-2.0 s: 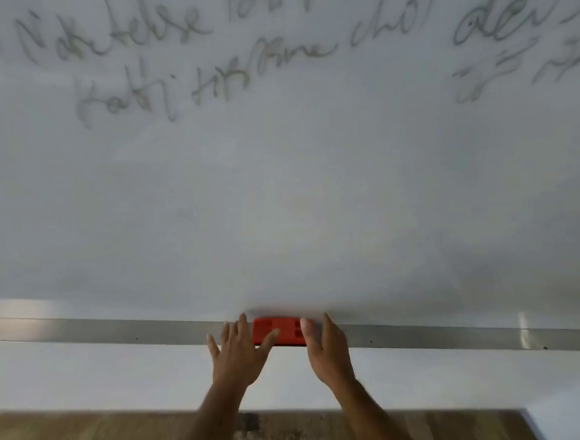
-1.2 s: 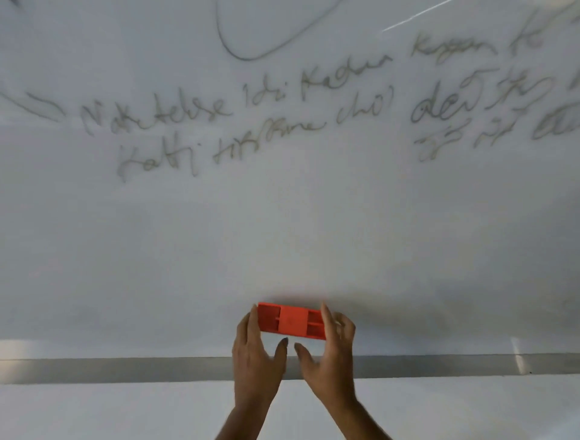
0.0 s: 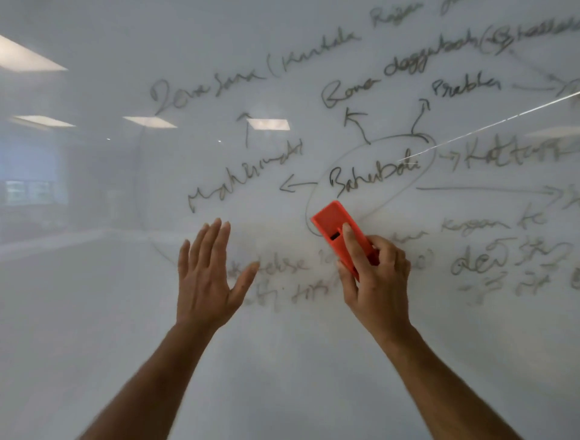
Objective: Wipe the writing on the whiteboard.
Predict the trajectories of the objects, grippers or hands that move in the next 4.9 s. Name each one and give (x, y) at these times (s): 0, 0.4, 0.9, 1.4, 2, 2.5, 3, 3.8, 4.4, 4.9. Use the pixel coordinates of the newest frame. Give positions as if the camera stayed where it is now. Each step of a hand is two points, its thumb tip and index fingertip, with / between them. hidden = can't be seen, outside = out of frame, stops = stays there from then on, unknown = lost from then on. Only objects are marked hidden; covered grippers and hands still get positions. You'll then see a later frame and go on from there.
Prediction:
red whiteboard eraser: (345, 239) (300, 198) (243, 228) (186, 295) (184, 173) (212, 46) (149, 257) (211, 196) (272, 268) (294, 292)
left hand: (251, 263)/(223, 226) (145, 227)/(109, 197) (123, 193)/(97, 162) (122, 173)/(102, 140) (114, 172)/(103, 143) (102, 170)/(101, 145) (98, 173)/(95, 147) (147, 165)/(137, 134) (233, 190)/(223, 154) (258, 178)/(240, 141)
right hand: (342, 260)/(352, 226) (298, 215)/(306, 184) (265, 233)/(246, 205) (214, 301)/(174, 289) (196, 185)/(189, 178) (225, 73)/(218, 31) (177, 264)/(141, 251) (227, 216)/(210, 187) (293, 282)/(263, 263) (322, 308)/(292, 290)

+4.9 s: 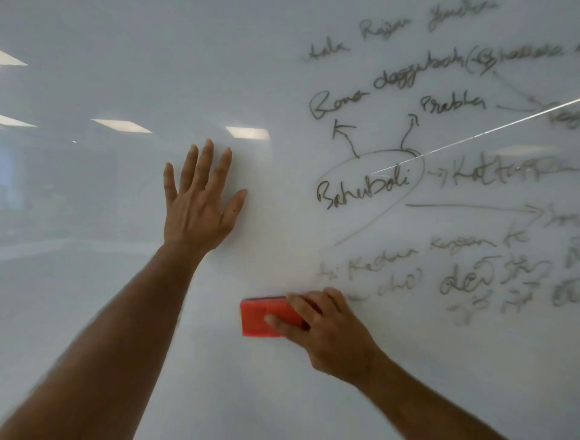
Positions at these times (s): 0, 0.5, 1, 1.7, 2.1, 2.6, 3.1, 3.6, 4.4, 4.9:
red whiteboard eraser: (279, 317) (370, 180) (367, 134) (326, 193) (363, 86) (404, 7) (295, 110) (376, 57) outside (468, 8)
left hand: (240, 191)/(221, 150) (283, 183)/(254, 137) (279, 181)/(254, 137) (267, 162)/(253, 130) (270, 145)/(255, 106) (271, 147)/(255, 106) (270, 145)/(240, 108) (281, 143)/(252, 105) (352, 141)/(335, 101) (352, 141)/(335, 101)
right hand: (310, 333)/(277, 314) (383, 197)/(373, 166) (367, 167)/(366, 131) (341, 206)/(324, 185) (372, 109)/(373, 68) (393, 35)/outside (309, 129)/(301, 97) (384, 82)/(392, 38) (578, 48)/outside (463, 31)/outside

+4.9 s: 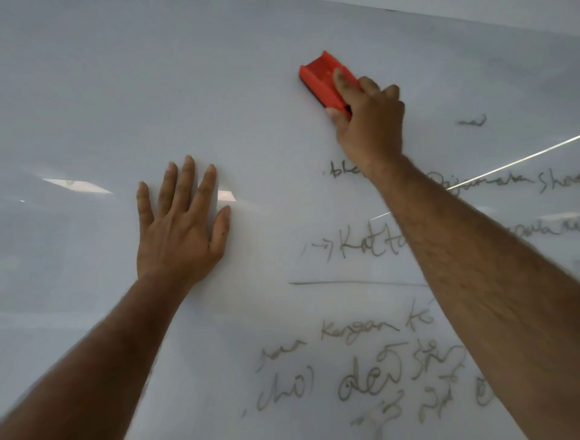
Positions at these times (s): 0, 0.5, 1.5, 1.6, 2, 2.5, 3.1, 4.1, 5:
red whiteboard eraser: (333, 86) (308, 182) (320, 296) (321, 272) outside (350, 334) (459, 185) (389, 357) (541, 340)
left hand: (222, 210)/(203, 168) (220, 211)/(202, 169) (220, 231)/(202, 188) (220, 232)/(201, 189) (220, 238)/(203, 195) (262, 256)/(251, 211) (321, 268)/(306, 222) (315, 266)/(307, 222) (385, 261)/(372, 216)
right hand: (332, 106)/(342, 67) (331, 197)/(326, 163) (332, 311)/(322, 282) (328, 294)/(326, 261) outside (372, 337)/(354, 313) (456, 210)/(473, 173) (405, 383)/(396, 352) (555, 360)/(556, 330)

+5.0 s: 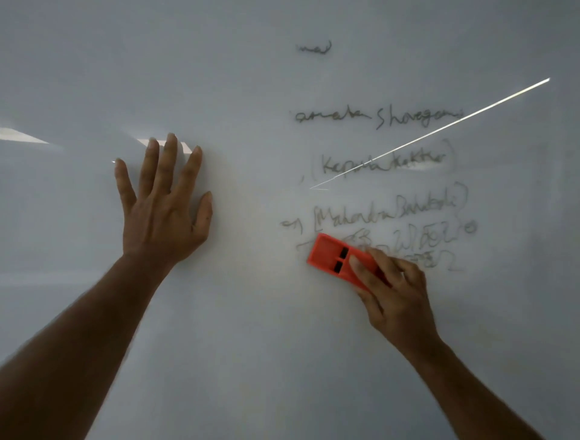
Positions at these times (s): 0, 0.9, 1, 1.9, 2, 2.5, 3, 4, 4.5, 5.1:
red whiteboard eraser: (349, 264) (401, 180) (350, 194) (478, 267) (497, 288) (349, 259) (432, 124) (300, 126) (293, 155) (336, 32)
left hand: (202, 194)/(188, 148) (215, 197)/(202, 153) (215, 197)/(202, 153) (216, 196)/(203, 154) (216, 197)/(202, 154) (216, 199)/(203, 154) (218, 194)/(202, 153) (215, 173)/(203, 135) (211, 171)/(202, 134) (212, 171)/(195, 129)
right hand: (359, 280)/(357, 255) (387, 200)/(404, 173) (346, 214)/(358, 184) (468, 285)/(491, 264) (480, 300)/(506, 280) (352, 275)/(359, 247) (425, 144)/(451, 111) (307, 156)/(308, 115) (307, 170)/(303, 137) (332, 58)/(347, 15)

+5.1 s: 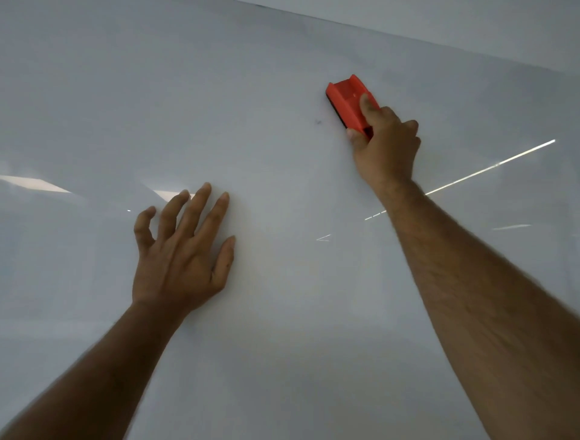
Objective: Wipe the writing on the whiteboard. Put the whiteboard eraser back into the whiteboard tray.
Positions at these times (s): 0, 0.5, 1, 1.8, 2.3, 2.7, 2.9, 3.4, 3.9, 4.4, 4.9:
red whiteboard eraser: (354, 108) (261, 193) (326, 126) (284, 111) (103, 207) (45, 362) outside outside outside outside outside
left hand: (226, 238)/(212, 195) (217, 246)/(180, 196) (167, 262)/(134, 205) (80, 270)/(52, 206) (20, 269)/(1, 207) outside outside outside outside outside outside
right hand: (350, 130)/(364, 94) (277, 217)/(270, 181) (322, 150)/(335, 113) (275, 132)/(292, 96) (114, 235)/(111, 196) (62, 381)/(47, 349) outside outside outside outside outside

